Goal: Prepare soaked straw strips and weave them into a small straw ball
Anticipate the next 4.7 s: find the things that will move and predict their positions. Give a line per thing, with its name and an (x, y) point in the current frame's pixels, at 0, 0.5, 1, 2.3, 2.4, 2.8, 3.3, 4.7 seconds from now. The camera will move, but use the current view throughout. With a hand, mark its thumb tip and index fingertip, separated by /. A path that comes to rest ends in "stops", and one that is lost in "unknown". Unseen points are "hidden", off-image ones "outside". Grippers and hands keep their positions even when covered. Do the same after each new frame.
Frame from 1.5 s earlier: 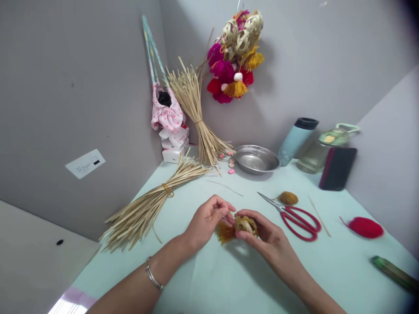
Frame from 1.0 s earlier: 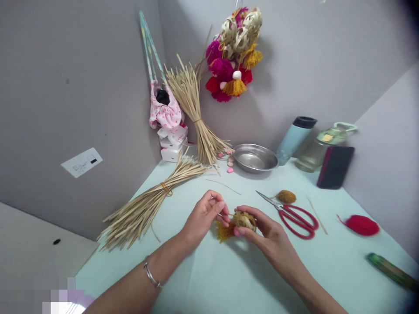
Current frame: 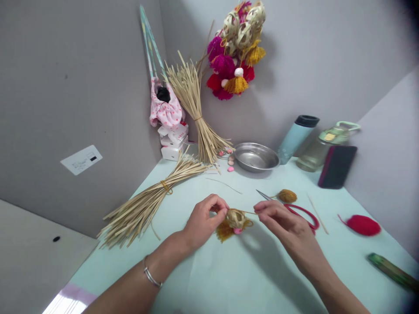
woven straw ball with pink bead and yellow tassels: (236, 219) (245, 208) (260, 163) (254, 170) (257, 170) (256, 171) (262, 164) (270, 171)
left hand: (227, 209)/(227, 214) (248, 192)/(247, 201) (265, 145)/(263, 150) (263, 138)/(266, 143) (265, 140)/(268, 142) (266, 146)/(268, 140) (292, 170)/(277, 155) (268, 154)/(267, 155)
right hand: (259, 213)/(261, 223) (258, 193)/(258, 195) (262, 151)/(260, 140) (266, 146)/(270, 144) (267, 144)/(270, 141) (265, 144)/(264, 144) (281, 136)/(282, 137) (272, 144)/(269, 147)

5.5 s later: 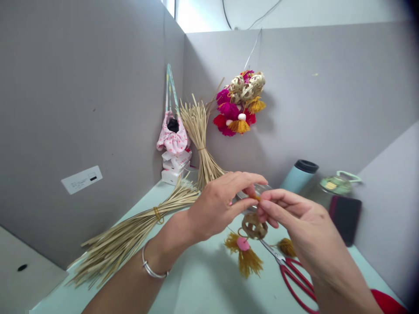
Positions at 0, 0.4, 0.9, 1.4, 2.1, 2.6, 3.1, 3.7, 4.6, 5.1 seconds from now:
woven straw ball with pink bead and yellow tassels: (255, 227) (245, 226) (234, 230) (242, 222) (257, 227) (251, 220) (259, 230) (255, 230) (245, 218) (250, 221)
left hand: (259, 201)/(266, 191) (258, 196)/(261, 200) (255, 188)/(249, 189) (256, 190)/(253, 192) (258, 188)/(248, 206) (253, 193)/(262, 195) (256, 207)/(247, 206) (253, 197)/(239, 194) (262, 195)/(253, 195) (255, 201)/(248, 200)
right hand: (259, 199)/(259, 203) (256, 204)/(254, 192) (232, 223)/(224, 217) (253, 201)/(248, 200) (255, 204)/(252, 208) (254, 201)/(251, 215) (256, 210)/(255, 225) (257, 214)/(252, 223) (257, 204)/(255, 207) (259, 200)/(259, 204)

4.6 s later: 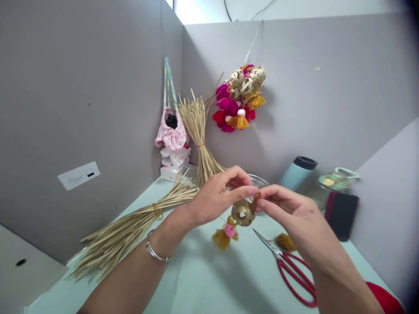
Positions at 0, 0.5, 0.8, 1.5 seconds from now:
left hand: (260, 189)/(251, 189) (253, 196)/(246, 195) (245, 182)/(239, 184) (247, 176)/(242, 182)

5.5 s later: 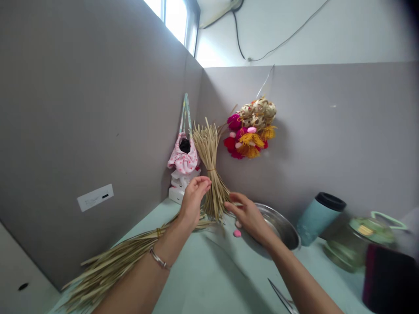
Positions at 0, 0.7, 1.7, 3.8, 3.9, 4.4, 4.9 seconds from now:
tied bundle of wide straw strips: (211, 170) (213, 168) hidden (282, 288) (277, 295) (241, 237) (233, 228)
left hand: (210, 180)/(209, 180) (193, 173)/(195, 175) (247, 239)/(257, 235) unknown
right hand: (226, 201)/(228, 196) (210, 172)/(212, 170) unknown

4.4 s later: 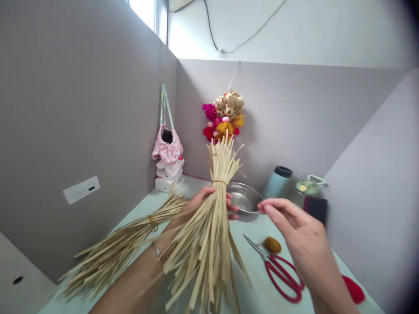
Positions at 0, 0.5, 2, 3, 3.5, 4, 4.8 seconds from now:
left hand: (220, 190)/(232, 199) (220, 190)/(225, 197) (223, 190)/(226, 188) (217, 185)/(222, 185) (218, 186)/(222, 186) (222, 190)/(222, 189) (225, 192)/(224, 195)
right hand: (266, 205)/(260, 206) (228, 239)/(219, 239) (226, 242)/(218, 237) (232, 241)/(221, 242) (213, 241)/(219, 241) (209, 234)/(216, 240) (219, 241)/(219, 253)

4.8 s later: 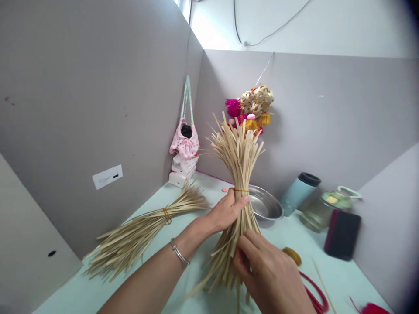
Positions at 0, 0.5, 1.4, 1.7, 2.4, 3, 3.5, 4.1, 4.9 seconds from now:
tied bundle of wide straw strips: (242, 196) (233, 194) (232, 193) (236, 196) (232, 196) (269, 220) (247, 218) (247, 220) (243, 217)
left hand: (248, 195)/(245, 197) (242, 186)/(245, 189) (237, 192)/(250, 194) (238, 191)/(251, 195) (240, 188)/(247, 194) (291, 239)/(279, 222) (271, 227)/(255, 213) (260, 283)/(264, 270) (252, 300)/(259, 286)
right hand: (241, 247)/(240, 260) (297, 252)/(297, 268) (281, 274)/(273, 273) (291, 250)/(285, 247) (342, 249)/(320, 244) (284, 246)/(283, 210) (233, 282)/(232, 268) (240, 307)/(225, 271) (218, 292)/(210, 280)

